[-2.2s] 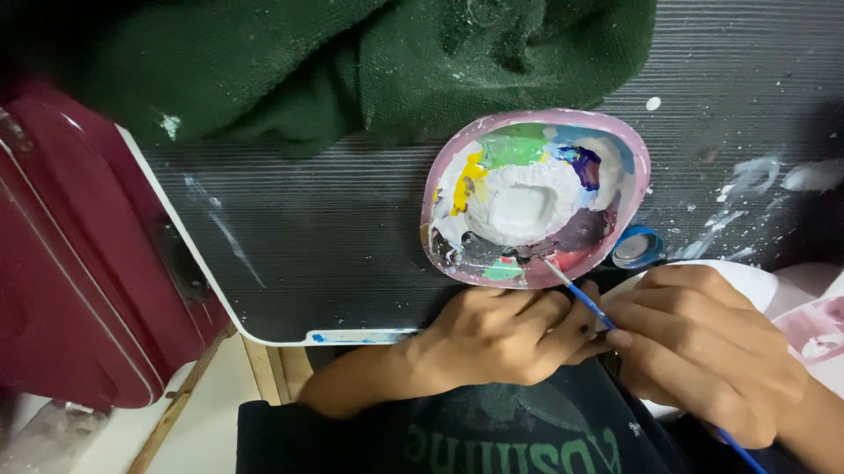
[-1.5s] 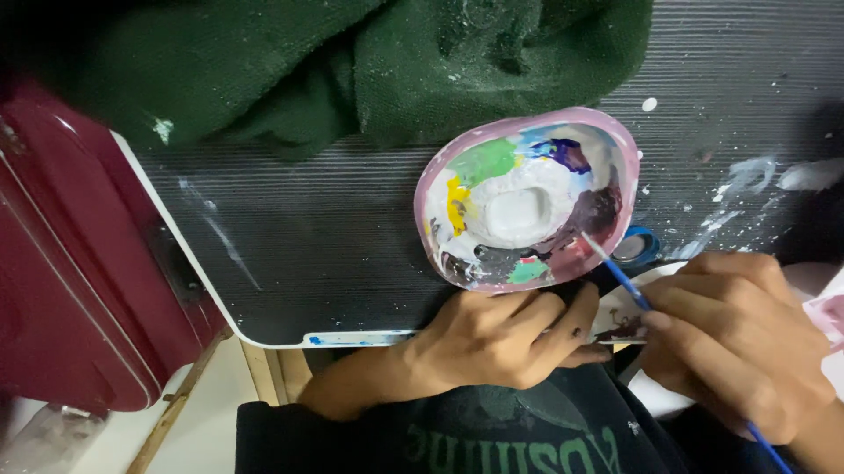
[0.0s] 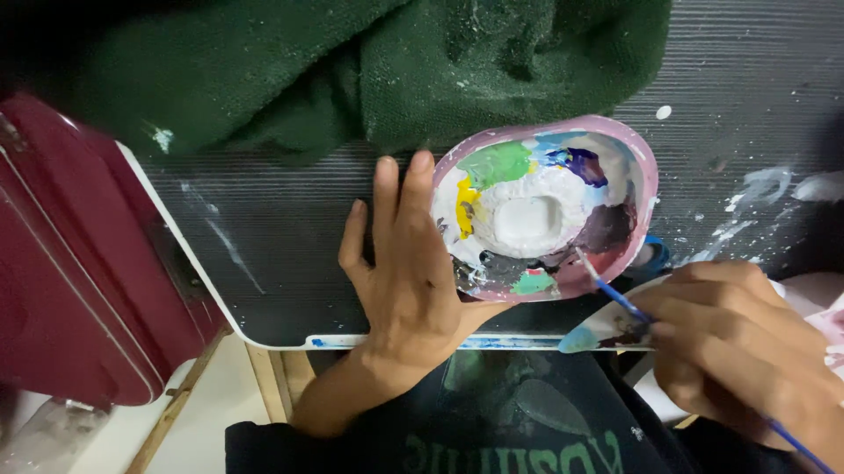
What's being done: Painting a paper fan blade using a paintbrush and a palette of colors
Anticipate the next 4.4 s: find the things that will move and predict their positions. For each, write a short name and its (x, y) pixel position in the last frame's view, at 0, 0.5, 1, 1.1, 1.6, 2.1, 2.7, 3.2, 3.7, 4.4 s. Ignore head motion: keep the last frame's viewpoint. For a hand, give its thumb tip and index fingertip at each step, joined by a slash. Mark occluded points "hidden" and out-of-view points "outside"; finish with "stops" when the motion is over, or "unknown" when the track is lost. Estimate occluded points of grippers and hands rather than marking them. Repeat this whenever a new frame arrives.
blue paintbrush: (696, 358) (722, 324) (723, 285) (728, 279) (737, 289) (762, 326) (777, 425) (774, 401) (756, 281) (735, 146)
small thin painting tip: hidden hidden hidden hidden hidden hidden hidden hidden (595, 358) (603, 276)
left hand: (555, 280)/(425, 214) (563, 297)/(438, 197) (561, 292)/(440, 187) (563, 292)/(441, 186) (565, 294)/(443, 184) (570, 319)/(453, 200) (644, 361)/(624, 359) (644, 373)/(624, 375) (591, 343)/(569, 346) (562, 364)/(492, 273)
right hand: (673, 363)/(650, 337) (704, 312)/(677, 282) (729, 292)/(679, 266) (735, 291)/(699, 265) (783, 304)/(725, 292) (819, 315)/(743, 345) (810, 447)/(753, 395) (814, 374)/(769, 386) outside/(843, 228) (628, 301)/(627, 289)

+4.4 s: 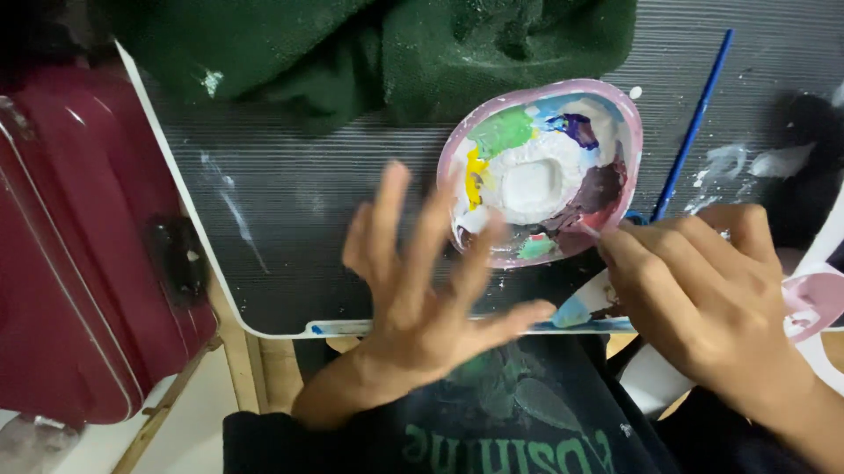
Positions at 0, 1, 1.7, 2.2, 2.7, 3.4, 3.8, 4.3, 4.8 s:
white fan blades with pink hub: (807, 300) (807, 300) (807, 300) (822, 291) (817, 292) (821, 290) (818, 290) stops
small thin painting tip: (589, 230) (570, 227) (678, 289) (673, 283) (675, 276) (703, 286) (704, 283) (708, 277) (717, 270)
left hand: (556, 310)/(494, 213) (552, 240)/(470, 144) (619, 369)/(574, 326) (615, 310)/(587, 267) (611, 313)/(586, 268) stops
right hand: (612, 251)/(610, 241) (588, 231)/(595, 234) (704, 302)/(710, 295) (692, 297)/(694, 284) (697, 298)/(696, 282) (716, 310)/(718, 290) (719, 306)/(719, 287) (713, 303)/(720, 281) (721, 299)/(724, 281)

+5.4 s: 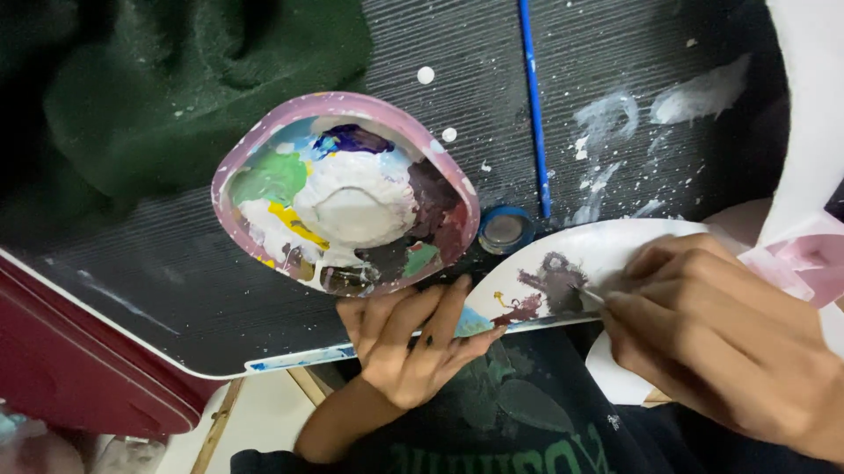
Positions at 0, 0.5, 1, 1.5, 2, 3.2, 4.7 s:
white fan blades with pink hub: (795, 267) (777, 309) (822, 369) outside outside (756, 255) (750, 241)
small thin painting tip: (592, 296) (571, 313) (591, 350) (593, 360) hidden (573, 303) (584, 319)
left hand: (499, 331)/(463, 284) (491, 326)/(451, 279) (493, 336)/(454, 292) (495, 330)/(456, 287) (495, 330)/(455, 289) (503, 332)/(459, 306) (504, 339)/(461, 308)
right hand: (606, 333)/(609, 310) (583, 337)/(595, 318) (603, 356)/(616, 356) (602, 364)/(616, 360) (592, 327)/(606, 327) (573, 324)/(582, 323) (607, 358)/(603, 313)

